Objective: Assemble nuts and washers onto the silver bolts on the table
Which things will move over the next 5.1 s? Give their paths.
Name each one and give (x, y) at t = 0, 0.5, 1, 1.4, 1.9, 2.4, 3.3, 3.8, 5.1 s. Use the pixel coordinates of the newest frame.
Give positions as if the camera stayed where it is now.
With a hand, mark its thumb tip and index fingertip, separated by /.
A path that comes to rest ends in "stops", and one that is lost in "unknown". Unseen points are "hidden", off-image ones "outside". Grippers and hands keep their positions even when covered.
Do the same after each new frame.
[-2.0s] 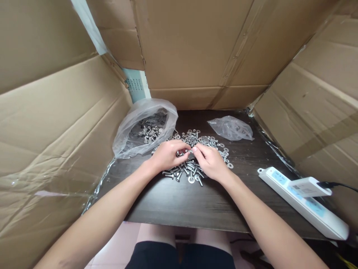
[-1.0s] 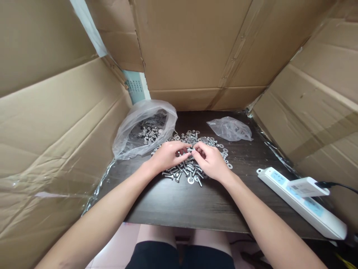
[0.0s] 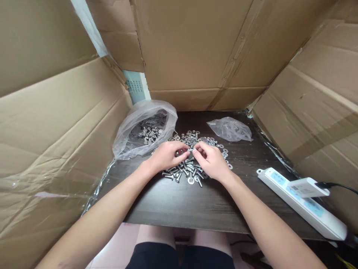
right hand: (194, 151)/(195, 153) (195, 150)/(194, 152) (194, 150)/(193, 153) (194, 150)/(194, 154) (194, 151)/(194, 154) (195, 150)/(193, 149) (195, 152)/(194, 155) (195, 148)/(200, 160) (195, 150)/(195, 154)

